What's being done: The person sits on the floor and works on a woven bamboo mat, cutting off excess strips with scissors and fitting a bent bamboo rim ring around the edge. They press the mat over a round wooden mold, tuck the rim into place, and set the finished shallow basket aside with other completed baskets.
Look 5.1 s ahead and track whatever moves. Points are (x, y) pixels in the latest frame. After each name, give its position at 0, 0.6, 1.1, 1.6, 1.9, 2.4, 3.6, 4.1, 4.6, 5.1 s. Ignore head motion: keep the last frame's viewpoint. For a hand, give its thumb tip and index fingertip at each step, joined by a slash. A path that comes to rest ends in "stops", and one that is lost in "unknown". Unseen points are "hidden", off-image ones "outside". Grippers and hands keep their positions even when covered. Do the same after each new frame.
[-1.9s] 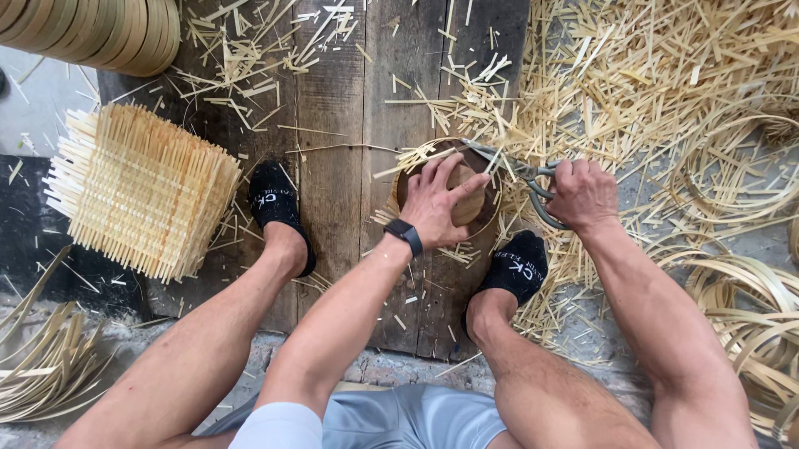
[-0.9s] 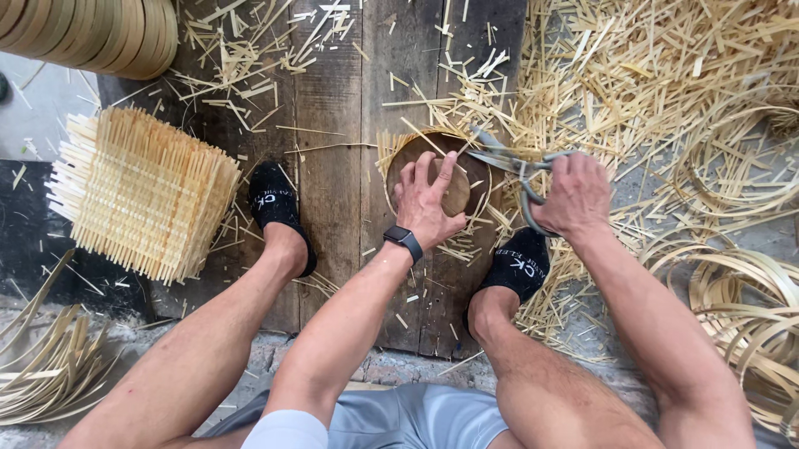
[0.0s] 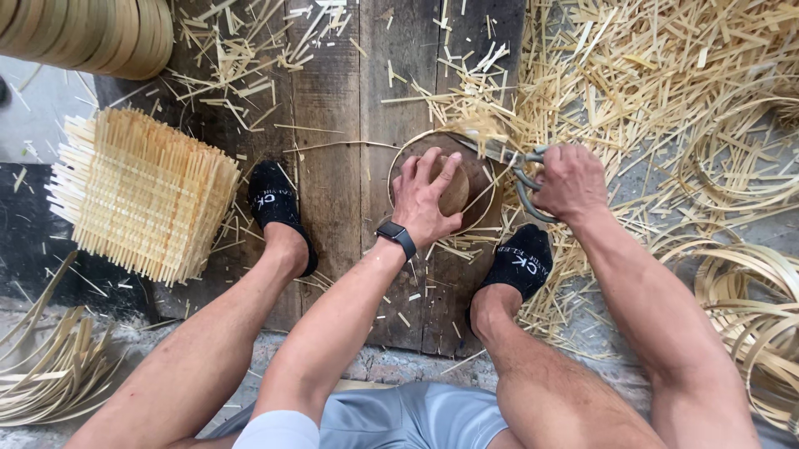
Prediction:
metal scissors: (514, 160) (520, 164) (585, 134) (600, 132) stops
round wooden mold: (441, 183) (445, 187) (444, 191) (460, 174) (451, 166) (458, 173) (505, 182) (490, 185) (443, 156) (443, 155)
shallow woven bamboo basket: (441, 182) (445, 187) (446, 188) (457, 169) (449, 163) (458, 179) (437, 186) hidden hidden hidden
woven bamboo mat: (145, 193) (145, 193) (145, 193) (145, 193) (145, 193) (145, 193) (145, 193) (145, 193) (141, 184) (157, 138)
left hand: (459, 219)/(462, 154) (442, 227)/(476, 172) (444, 148)/(418, 121) (468, 111)/(462, 114) (421, 117)/(411, 120) (426, 164)/(418, 160) (401, 177)/(394, 185) (459, 146)/(462, 160) (214, 162)/(169, 127) (242, 162)/(201, 132)
right hand: (543, 173)/(559, 166) (545, 176)/(569, 170) (563, 169)/(618, 158) (497, 147)/(500, 150) (498, 166)/(501, 170) (512, 172)/(510, 171) (542, 197)/(527, 157) (535, 183)/(501, 176) (487, 186)/(480, 194) (491, 188)/(482, 199)

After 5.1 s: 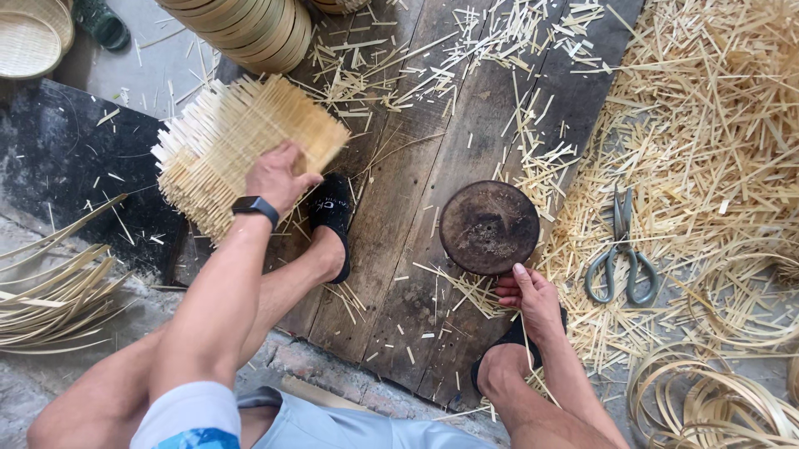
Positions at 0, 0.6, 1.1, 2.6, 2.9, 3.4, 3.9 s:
woven bamboo mat: (260, 135) (249, 133) (340, 185) (475, 244) (464, 241) (499, 239) (499, 239)
bamboo rim ring: hidden hidden hidden hidden (763, 321) (635, 275) (548, 398)
left hand: (318, 177)/(293, 142) (295, 153)/(304, 132) (406, 238)/(365, 172) (435, 229)/(426, 216) (430, 231)/(410, 202) (546, 218)/(552, 230) (533, 244)/(528, 307)
right hand: (520, 268)/(506, 275) (544, 263)/(530, 261) (555, 252)/(536, 250) (553, 278)/(557, 273) (673, 324)/(695, 324) (588, 326)/(589, 322) (527, 324)/(525, 299)

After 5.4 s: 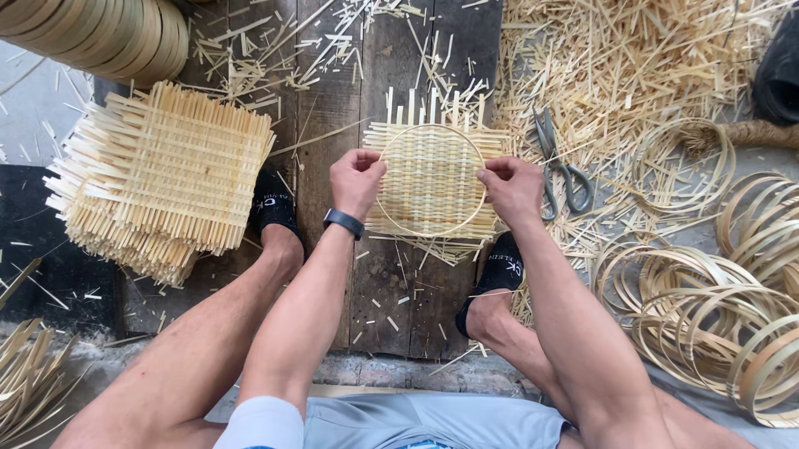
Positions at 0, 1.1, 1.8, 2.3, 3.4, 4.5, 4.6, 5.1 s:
metal scissors: (556, 163) (556, 163) (556, 163) (556, 163) (550, 164) (490, 219) (505, 215) (514, 197)
round wooden mold: hidden hidden hidden hidden (424, 204) (434, 193) (433, 193) (441, 197)
woven bamboo mat: (433, 178) (430, 181) (442, 174) (432, 186) (433, 203) (435, 192) (436, 193) (444, 196)
left hand: (384, 157)/(380, 152) (383, 178)/(376, 171) (432, 137)/(432, 132) (429, 137)/(429, 138) (418, 239)/(409, 213) (455, 222)/(440, 167) (454, 222)/(439, 167) (459, 230)/(457, 175)
right hand: (480, 173)/(486, 168) (476, 177)/(480, 170) (403, 236)/(403, 181) (440, 148)/(441, 137) (537, 198)/(572, 178) (474, 232)/(481, 252) (489, 231)/(497, 249) (531, 211)/(542, 206)

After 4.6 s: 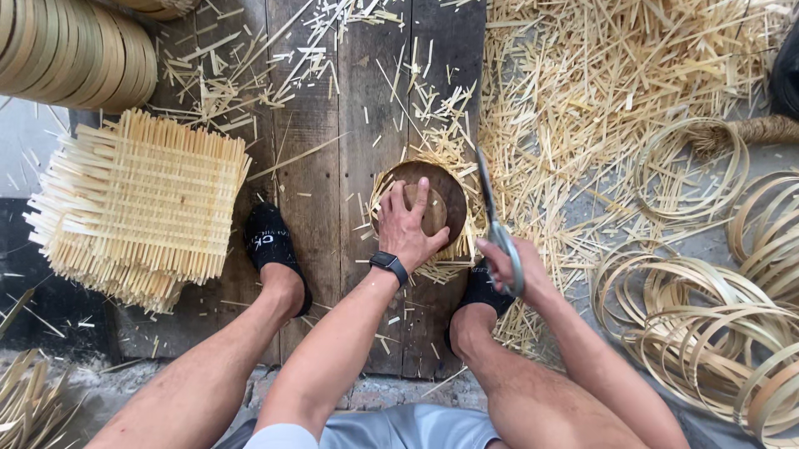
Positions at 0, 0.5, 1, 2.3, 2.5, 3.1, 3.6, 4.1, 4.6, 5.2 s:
metal scissors: (496, 228) (507, 204) (497, 196) (486, 191) (491, 195) (480, 190) (486, 191) (490, 192) (488, 195) (517, 171)
left hand: (444, 234)/(425, 178) (450, 242)/(445, 186) (435, 246)/(446, 189) (447, 232)/(417, 176) (436, 240)/(425, 179) (443, 237)/(427, 179) (437, 246)/(430, 183) (438, 247)/(445, 196) (439, 256)/(451, 204) (429, 260)/(450, 208)
right hand: (480, 244)/(490, 261) (527, 217)/(538, 212) (507, 206)/(528, 199) (506, 208)/(525, 190) (509, 201)/(522, 195) (504, 204)/(519, 191) (506, 200)/(518, 197) (502, 204)/(523, 193) (505, 209)/(523, 196) (523, 200)/(544, 201)

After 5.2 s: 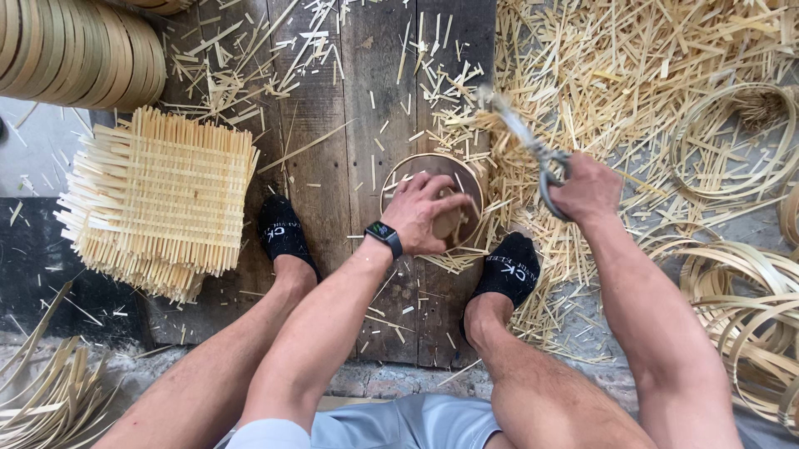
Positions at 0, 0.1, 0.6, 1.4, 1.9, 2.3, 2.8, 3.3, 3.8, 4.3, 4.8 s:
metal scissors: (539, 150) (573, 146) (583, 154) stops
round wooden mold: (432, 203) (434, 201) (450, 214) (449, 213) (446, 201) (473, 214) (491, 218) (537, 243) (449, 188) (437, 181) hidden
woven bamboo mat: (432, 203) (434, 201) (453, 210) (450, 214) (445, 202) (464, 205) (394, 177) outside outside stops
woven bamboo mat: (165, 190) (165, 190) (165, 190) (165, 190) (165, 190) (165, 190) (165, 190) (165, 190) (157, 183) (192, 144) (428, 187)
bamboo rim ring: hidden hidden (453, 210) (450, 214) (445, 202) (464, 205) (394, 177) outside outside stops
left hand: (444, 247)/(466, 192) (461, 221)/(439, 171) (447, 158)/(438, 158) (408, 210)/(404, 211) (425, 226)/(426, 226) (450, 243)/(437, 208) (346, 145)/(362, 151) (302, 22)/(306, 23) (279, 183)/(210, 137) (293, 200)/(284, 166) (388, 200)/(348, 174)
right hand: (546, 181)/(570, 180) (564, 178)/(596, 166) (486, 200)/(490, 199) (495, 215)/(496, 216) (485, 222)/(482, 226) (475, 217)/(484, 197) (518, 231)/(503, 202) (564, 255)/(547, 234) (474, 199)/(470, 185) (490, 200)/(486, 199) (477, 195)/(483, 182)

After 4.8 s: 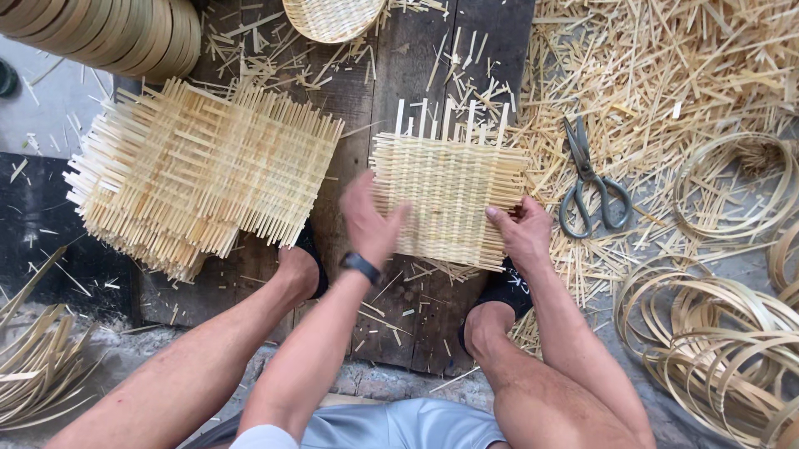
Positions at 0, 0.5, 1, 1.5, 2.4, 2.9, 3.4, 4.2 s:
bamboo rim ring: hidden hidden (728, 197) (503, 220) (473, 234) (465, 298) (469, 243) (443, 190)
left hand: (402, 206)/(367, 176) (394, 204)/(384, 190) (350, 184)/(322, 166) (427, 140)/(449, 144) (383, 185)/(416, 175) (422, 158)/(418, 229) (407, 157)/(427, 183) (380, 157)/(378, 156)
right hand: (488, 211)/(494, 200) (517, 210)/(528, 201) (665, 221)/(667, 216) (536, 291)/(534, 269) (564, 155)/(587, 136) (435, 232)/(441, 228) (491, 179)/(498, 166) (508, 186)/(512, 177)

